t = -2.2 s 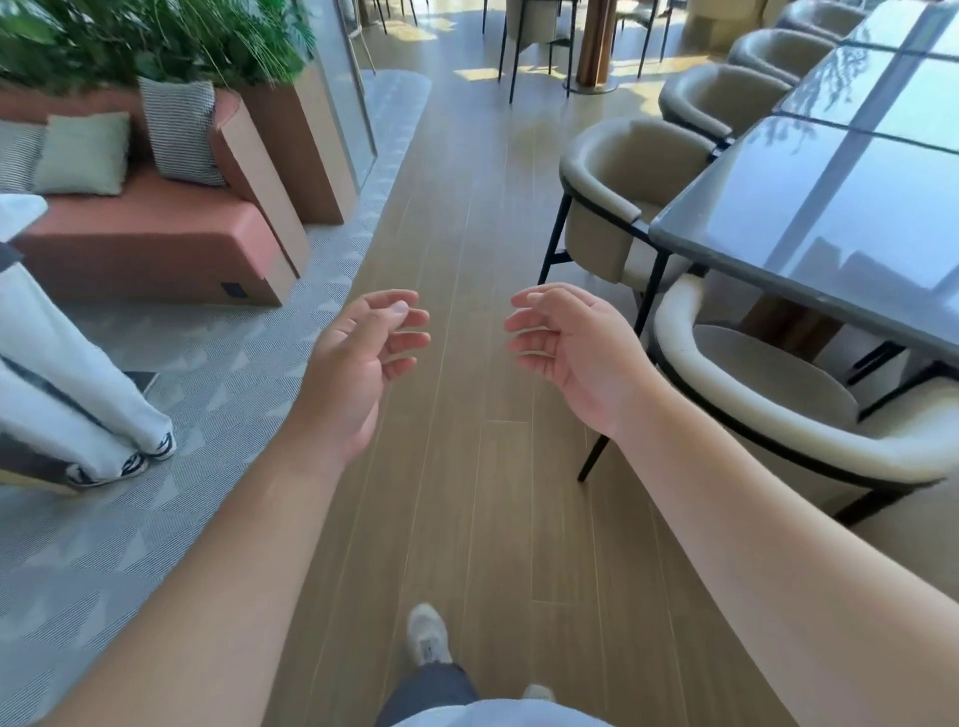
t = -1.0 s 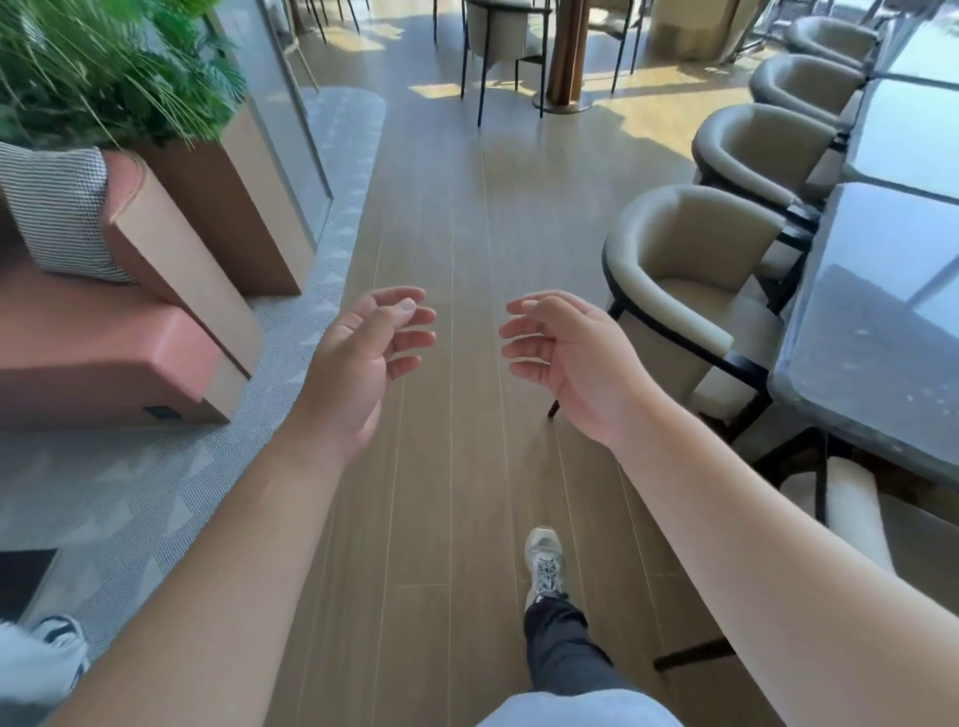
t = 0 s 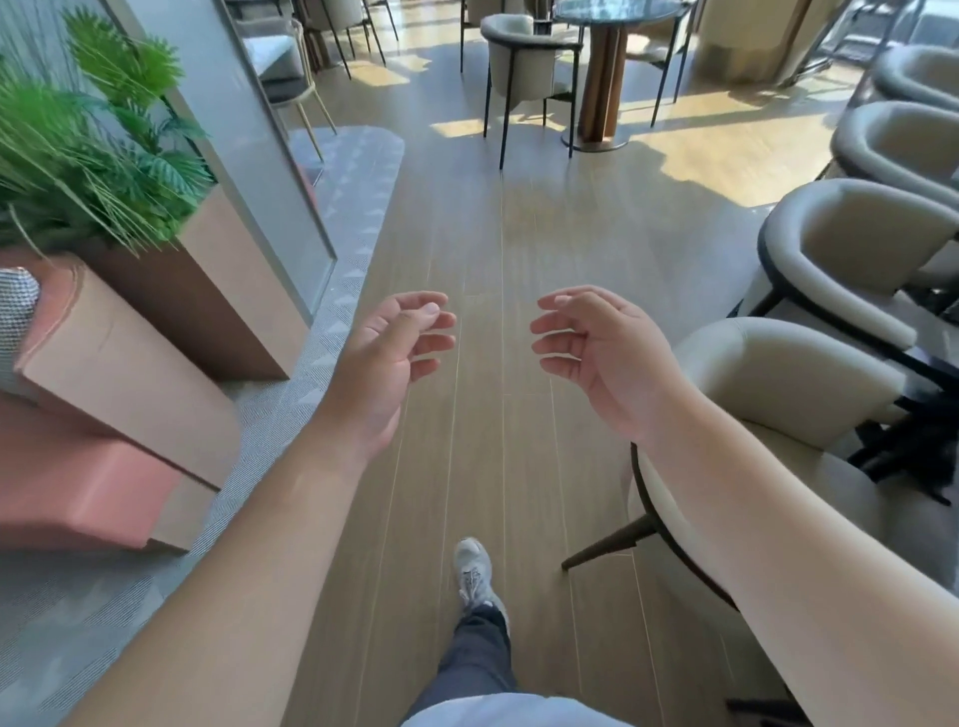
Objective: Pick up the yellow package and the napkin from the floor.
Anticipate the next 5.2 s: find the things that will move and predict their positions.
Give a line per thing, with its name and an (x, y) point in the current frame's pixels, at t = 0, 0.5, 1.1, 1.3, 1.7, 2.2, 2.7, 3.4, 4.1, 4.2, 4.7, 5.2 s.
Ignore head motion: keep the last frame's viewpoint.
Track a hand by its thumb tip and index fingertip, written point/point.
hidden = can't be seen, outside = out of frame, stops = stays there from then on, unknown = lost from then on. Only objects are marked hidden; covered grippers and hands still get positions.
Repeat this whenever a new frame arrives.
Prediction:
left hand: (430, 310)/(446, 302) (453, 124)/(464, 125) (504, 52)/(512, 52) (536, 27)/(543, 29) outside outside outside outside outside outside outside outside
right hand: (557, 309)/(541, 305) (520, 124)/(510, 121) (554, 62)/(547, 61) (576, 41)/(569, 39) outside outside outside outside outside outside outside outside

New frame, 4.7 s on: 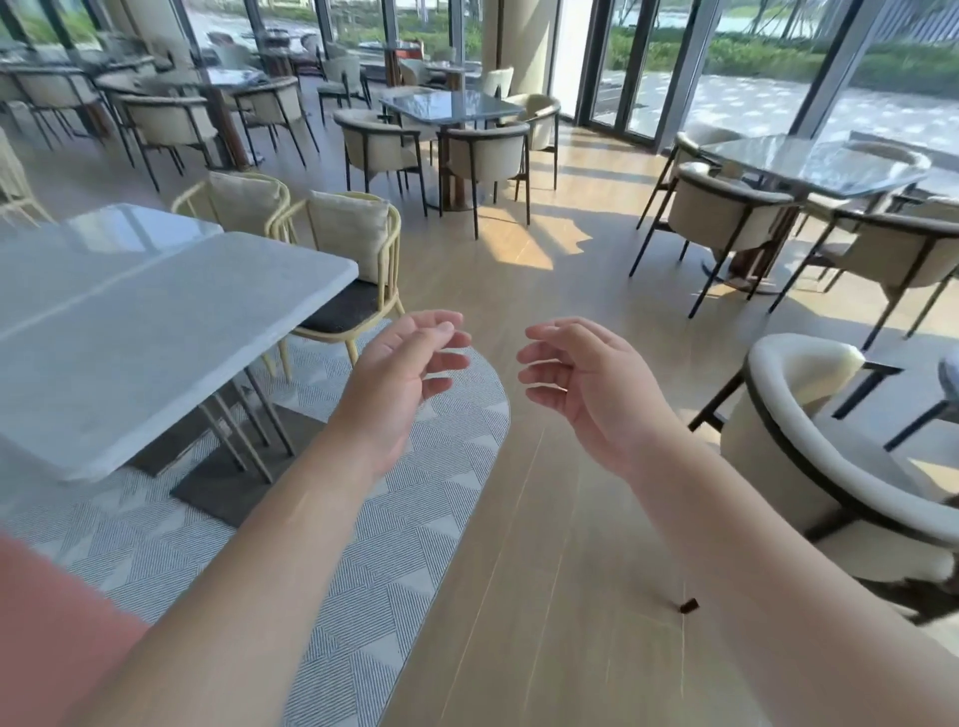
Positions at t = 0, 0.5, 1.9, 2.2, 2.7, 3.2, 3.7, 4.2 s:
left hand: (446, 330)/(463, 323) (425, 223)/(434, 221) (414, 56)/(421, 56) (437, 56)/(443, 55) (476, 45)/(479, 47) (458, 45)/(459, 47) (411, 37)/(413, 38) (389, 39)/(390, 40)
right hand: (543, 340)/(527, 337) (482, 240)/(473, 235) (445, 58)/(439, 54) (462, 56)/(457, 52) (499, 44)/(497, 38) (476, 51)/(472, 48) (430, 39)/(427, 35) (407, 42)/(404, 38)

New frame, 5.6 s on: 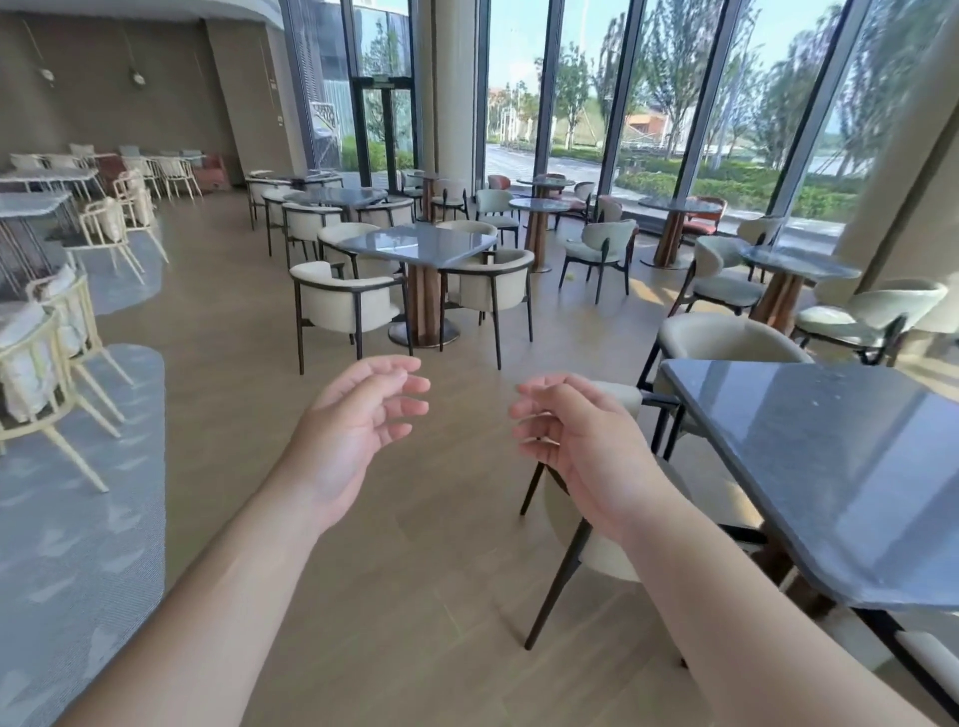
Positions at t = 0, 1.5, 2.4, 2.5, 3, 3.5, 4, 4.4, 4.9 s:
left hand: (397, 377)/(417, 367) (468, 225)/(474, 226) (462, 202)/(468, 202) (468, 202)/(474, 202) (513, 199)/(517, 197) (539, 193)/(542, 194) (541, 188)/(544, 188) (546, 185)/(549, 183) (570, 184)/(573, 182)
right hand: (531, 393)/(520, 392) (507, 236)/(500, 233) (489, 210)/(483, 207) (493, 210)/(488, 208) (531, 205)/(527, 203) (554, 197)/(550, 196) (554, 193)/(550, 191) (560, 186)/(557, 184) (587, 185)/(584, 182)

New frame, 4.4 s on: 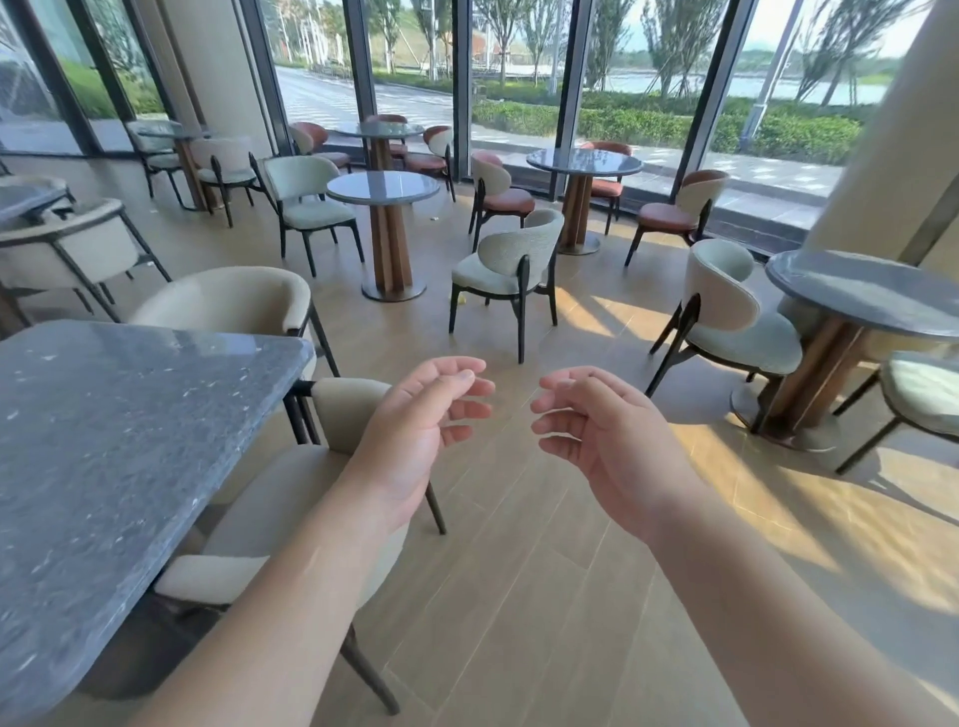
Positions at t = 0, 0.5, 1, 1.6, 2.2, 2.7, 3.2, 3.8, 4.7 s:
left hand: (464, 378)/(484, 370) (528, 261)/(541, 255) (551, 212)/(561, 208) (482, 176)/(489, 173) (434, 155)/(441, 151) (407, 146)/(411, 143) (387, 144)/(391, 142) (373, 136)/(376, 134) (426, 166)/(429, 166)
right hand: (562, 389)/(541, 384) (601, 262)/(590, 254) (609, 216)/(602, 210) (527, 175)/(520, 171) (466, 160)/(461, 157) (429, 146)/(424, 141) (411, 146)/(406, 143) (397, 139)/(392, 136) (436, 167)/(434, 166)

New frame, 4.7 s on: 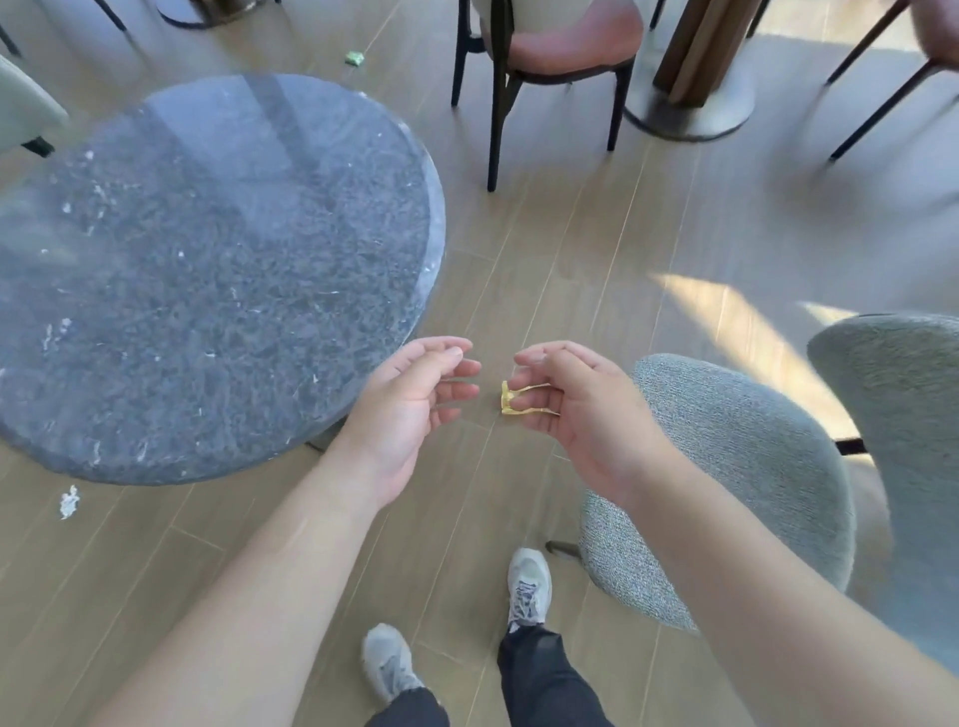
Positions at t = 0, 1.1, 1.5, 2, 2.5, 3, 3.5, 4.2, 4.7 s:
yellow snack package: (524, 399) (524, 399) (524, 399) (503, 411) (477, 404) (486, 393) (504, 365) (141, 407) outside
left hand: (452, 351)/(471, 345) (454, 402)/(460, 402) (455, 401)/(461, 402) (463, 406)/(469, 405) (453, 400)/(458, 400) (477, 395)/(464, 376) (492, 367)/(493, 359) (112, 431)/(121, 420) outside
right hand: (536, 370)/(514, 362) (501, 399)/(498, 398) (510, 401)/(514, 400) (514, 415)/(514, 410) (493, 406)/(486, 403) (500, 401)/(495, 393) (525, 374)/(526, 361) (240, 401)/(225, 389) outside

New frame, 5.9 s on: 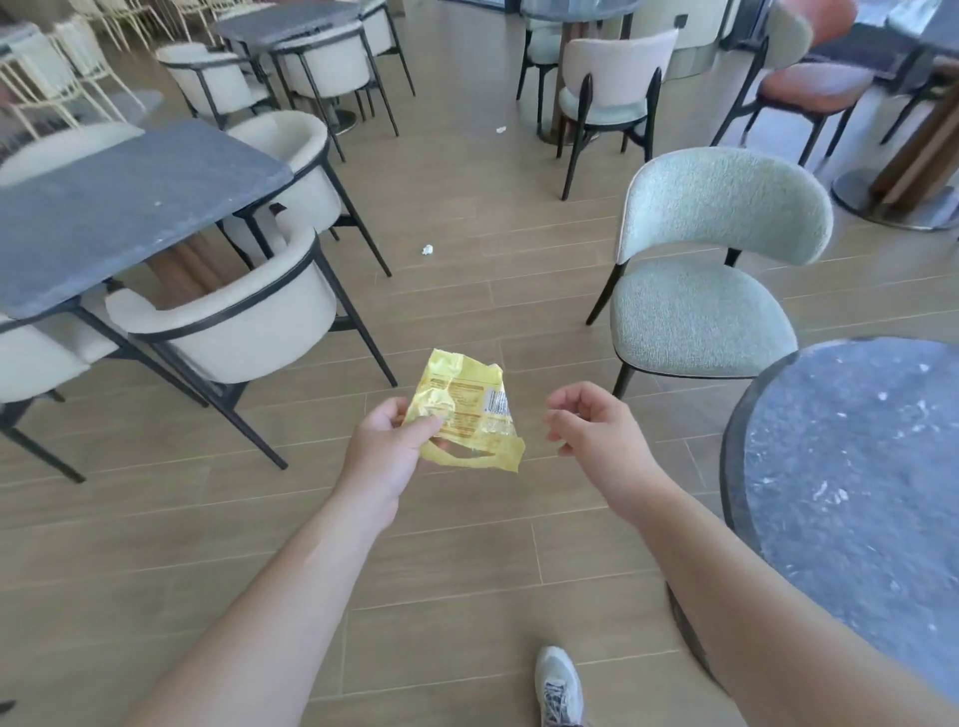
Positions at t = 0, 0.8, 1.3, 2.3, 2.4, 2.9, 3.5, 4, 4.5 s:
yellow snack package: (466, 408) (453, 268) (417, 213) (448, 242) (454, 251) (473, 343) (472, 375) (467, 379) (466, 368)
crumpled white napkin: (500, 431) (500, 431) (500, 431) (500, 431) (500, 431) (500, 431) (500, 431) (496, 438) (493, 403)
left hand: (436, 420)/(435, 408) (434, 277)/(436, 268) (399, 217)/(400, 204) (437, 233)/(438, 230) (444, 242)/(445, 239) (461, 336)/(462, 332) (460, 375)/(459, 372) (455, 384)/(453, 378) (455, 375)/(453, 364)
right hand: (550, 417)/(544, 406) (524, 280)/(521, 272) (449, 222)/(446, 216) (488, 250)/(486, 249) (493, 265)/(492, 264) (500, 356)/(497, 353) (507, 416)/(504, 413) (505, 432)/(499, 430) (497, 400)/(494, 401)

